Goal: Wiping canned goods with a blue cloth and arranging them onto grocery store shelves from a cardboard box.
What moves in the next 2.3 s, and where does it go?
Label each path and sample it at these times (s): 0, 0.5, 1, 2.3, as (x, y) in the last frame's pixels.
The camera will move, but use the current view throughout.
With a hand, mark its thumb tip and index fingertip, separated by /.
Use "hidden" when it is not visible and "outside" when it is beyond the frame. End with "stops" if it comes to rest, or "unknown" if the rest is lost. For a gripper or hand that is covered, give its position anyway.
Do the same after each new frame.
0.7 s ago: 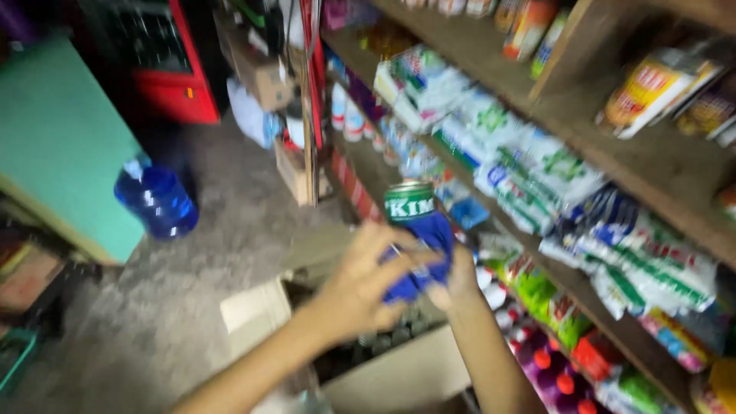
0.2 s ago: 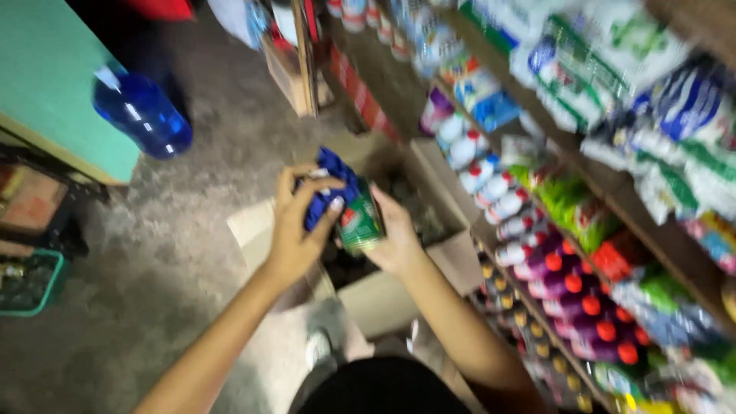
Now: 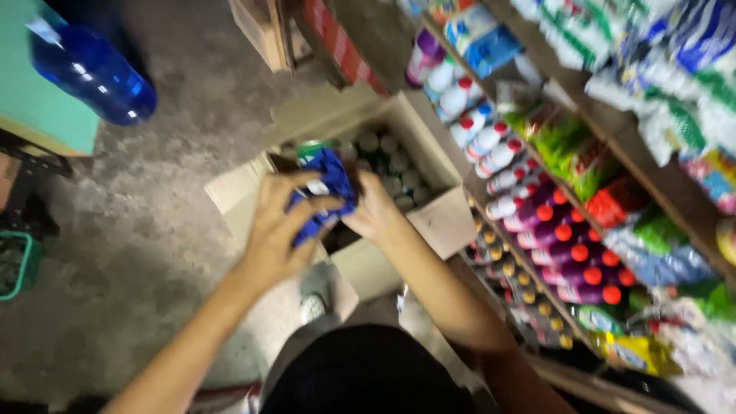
green labeled can: (317, 170) (345, 216) (390, 224) (450, 252)
blue cloth: (323, 193) (335, 186) (389, 213) (446, 236)
left hand: (332, 217)/(337, 197) (353, 207)/(345, 199) (394, 230)/(389, 217) (439, 261)/(451, 244)
right hand: (345, 158)/(327, 161) (354, 178)/(343, 181) (402, 187)/(387, 195) (462, 207)/(437, 219)

